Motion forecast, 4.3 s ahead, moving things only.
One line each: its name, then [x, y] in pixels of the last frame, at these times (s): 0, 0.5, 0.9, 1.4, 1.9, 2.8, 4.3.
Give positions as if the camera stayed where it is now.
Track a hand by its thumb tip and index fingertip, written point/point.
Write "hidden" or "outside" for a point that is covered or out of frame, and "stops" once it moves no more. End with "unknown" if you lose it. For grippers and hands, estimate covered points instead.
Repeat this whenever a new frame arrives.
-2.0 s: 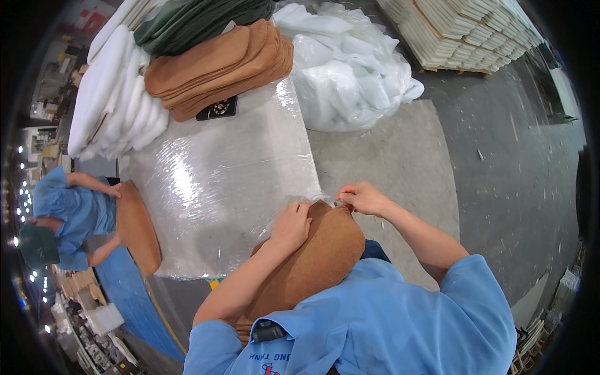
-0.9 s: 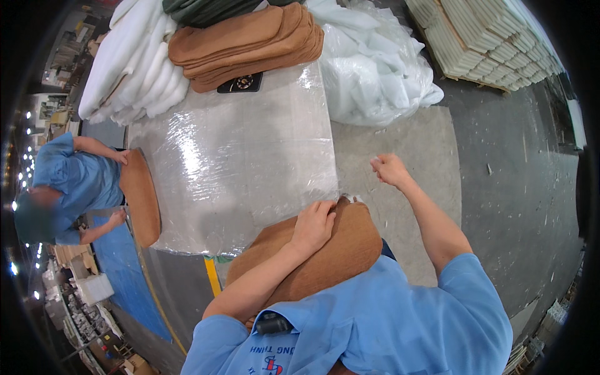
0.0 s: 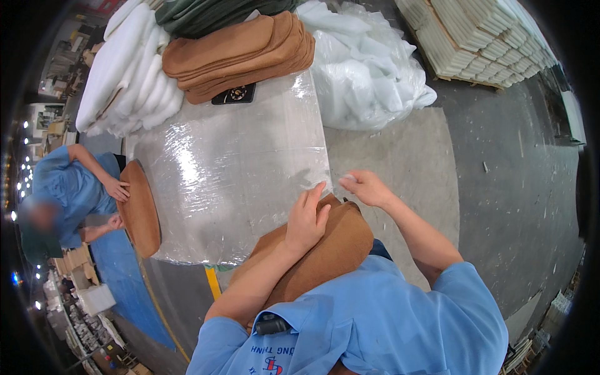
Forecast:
brown fabric-covered chair cushion: [311, 255] [312, 253] [302, 254] [306, 251] [290, 262] [293, 248] [291, 239]
small clear plastic scrap: [347, 178] [356, 182] [341, 180] [326, 183] [316, 196] [225, 272] hidden
left hand: [326, 208]/[322, 184] [337, 211]/[336, 192] [335, 195]/[333, 174] [314, 183]/[316, 179] [310, 188]/[317, 191] [223, 275]/[222, 271] [315, 189]/[320, 181]
right hand: [341, 181]/[347, 186] [349, 185]/[355, 187] [327, 192]/[326, 193] [330, 176]/[325, 168] [318, 234]/[309, 221] [320, 221]/[323, 216] [367, 199]/[362, 199]

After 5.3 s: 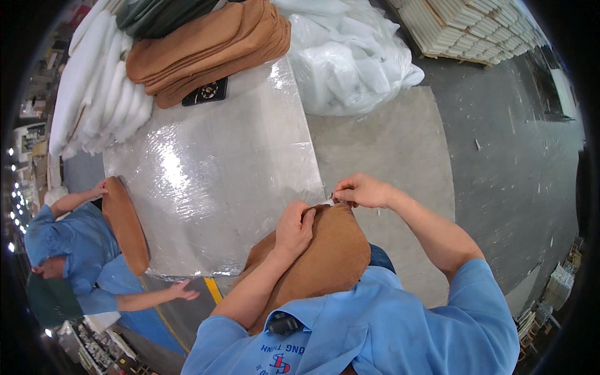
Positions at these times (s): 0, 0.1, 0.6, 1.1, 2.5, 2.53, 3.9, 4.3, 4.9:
brown fabric-covered chair cushion: [309, 262] [313, 265] [318, 269] [314, 264] [323, 245] [322, 247] [311, 257] [315, 245] [326, 248]
left hand: [313, 212]/[307, 212] [312, 212]/[310, 212] [319, 219]/[315, 219] [321, 214]/[316, 216] [360, 195]/[351, 203] [360, 196]/[352, 203] [360, 202]/[348, 213] [361, 196]/[347, 205] [368, 196]/[355, 208]
right hand: [337, 196]/[337, 201] [338, 199]/[337, 203] [341, 207]/[342, 205] [341, 207]/[345, 208] [366, 196]/[366, 203] [365, 197]/[366, 204] [359, 209]/[350, 213] [378, 212]/[370, 225] [364, 211]/[370, 223]

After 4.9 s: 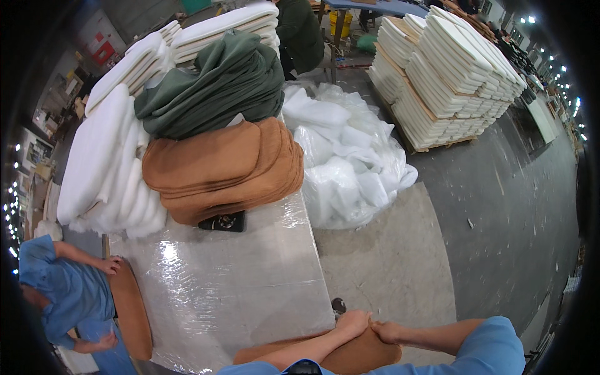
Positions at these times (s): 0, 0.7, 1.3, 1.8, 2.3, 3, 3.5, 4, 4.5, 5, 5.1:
brown fabric-covered chair cushion: [333, 354] [327, 353] [331, 354] [313, 353] [310, 344] [324, 329] [321, 331] [304, 337] [318, 332] [292, 311] [289, 311]
left hand: [372, 312]/[361, 321] [364, 310]/[352, 315] [370, 311]/[362, 319] [229, 340]/[218, 329] [232, 360]/[248, 357] unknown
right hand: [369, 325]/[374, 331] [364, 312]/[354, 324] [363, 320]/[360, 330] [368, 327]/[369, 324] [360, 316]/[360, 303] [357, 287]/[367, 295] [351, 286]/[357, 292] [358, 331]/[374, 302] [350, 296]/[354, 290] [284, 239]/[286, 236] [280, 235]/[282, 234]

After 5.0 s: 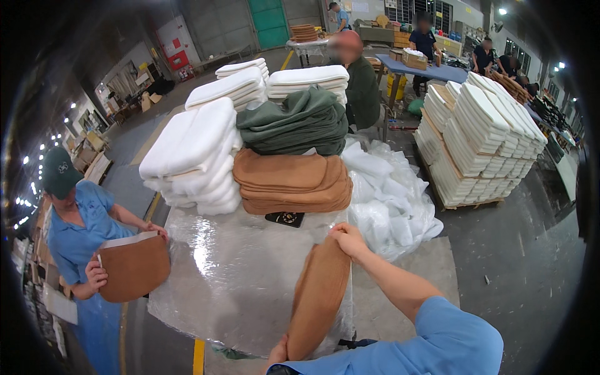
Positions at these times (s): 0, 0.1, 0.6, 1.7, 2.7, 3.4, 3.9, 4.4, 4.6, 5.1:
brown fabric-covered chair cushion: [319, 295] [317, 295] [314, 281] [312, 284] [316, 277] [319, 277] [318, 273] [316, 277] [305, 288] [306, 304]
left hand: [291, 334]/[285, 336] [292, 336]/[281, 335] [304, 330]/[285, 319] [318, 249]/[302, 241] [308, 225]/[322, 238] [314, 236]/[322, 241] [301, 228]/[310, 224] [296, 304]/[292, 289] [294, 335]/[276, 319] [266, 336]/[245, 324]
right hand: [330, 232]/[331, 232] [328, 230]/[328, 231] [319, 210]/[309, 230] [317, 226]/[306, 236] [321, 234]/[313, 234] [317, 220]/[308, 232] [325, 220]/[311, 234] [320, 218]/[310, 233] [319, 216]/[309, 232] [366, 232]/[351, 242]

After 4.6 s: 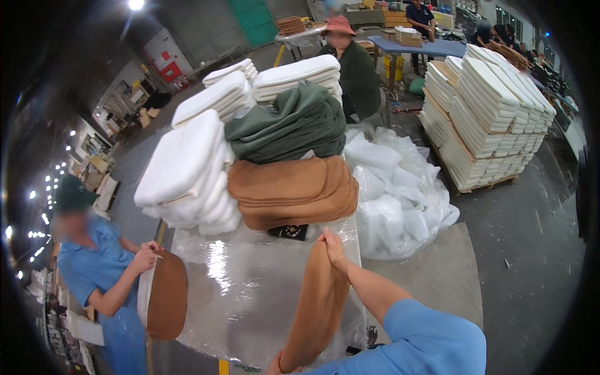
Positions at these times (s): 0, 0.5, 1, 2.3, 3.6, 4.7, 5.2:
brown fabric-covered chair cushion: [317, 305] [318, 321] [317, 321] [318, 333] [342, 352] [336, 348] [336, 345]
left hand: [307, 353]/[289, 337] [280, 354]/[259, 343] [247, 355]/[251, 342] [237, 364]/[258, 360] [322, 337]/[315, 335] [309, 338]/[306, 342] [302, 334]/[299, 337]
right hand: [326, 226]/[318, 243] [378, 240]/[363, 252] [369, 250]/[353, 265] [370, 261]/[363, 275] [345, 314]/[350, 307] [331, 306]/[339, 305] [327, 304]/[331, 301]

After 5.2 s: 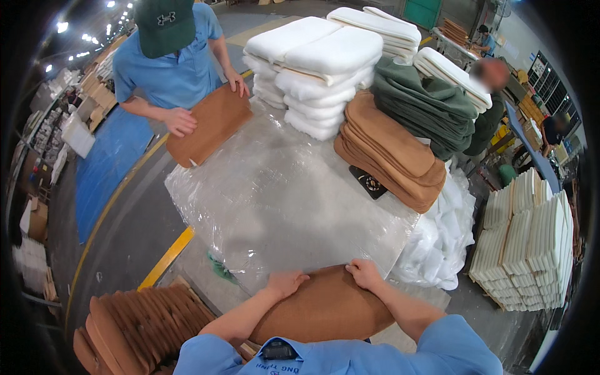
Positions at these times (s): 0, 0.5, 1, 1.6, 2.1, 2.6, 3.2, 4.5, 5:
brown fabric-covered chair cushion: [323, 307] [324, 311] [324, 316] [326, 316] [323, 306] [326, 292] [314, 264] [324, 309] [322, 317]
left hand: [306, 276]/[298, 276] [252, 317]/[252, 322] [248, 306]/[252, 314] [249, 297]/[258, 307] [244, 291]/[244, 290] [259, 306]/[254, 283] [304, 255]/[295, 236] [267, 288]/[264, 282] [264, 300]/[261, 300]
right hand: [347, 267]/[350, 266] [385, 301]/[384, 310] [377, 289]/[380, 302] [377, 285]/[376, 299] [391, 276]/[380, 284] [404, 251]/[381, 259] [388, 231]/[385, 226] [364, 290]/[369, 284] [362, 294]/[364, 292]

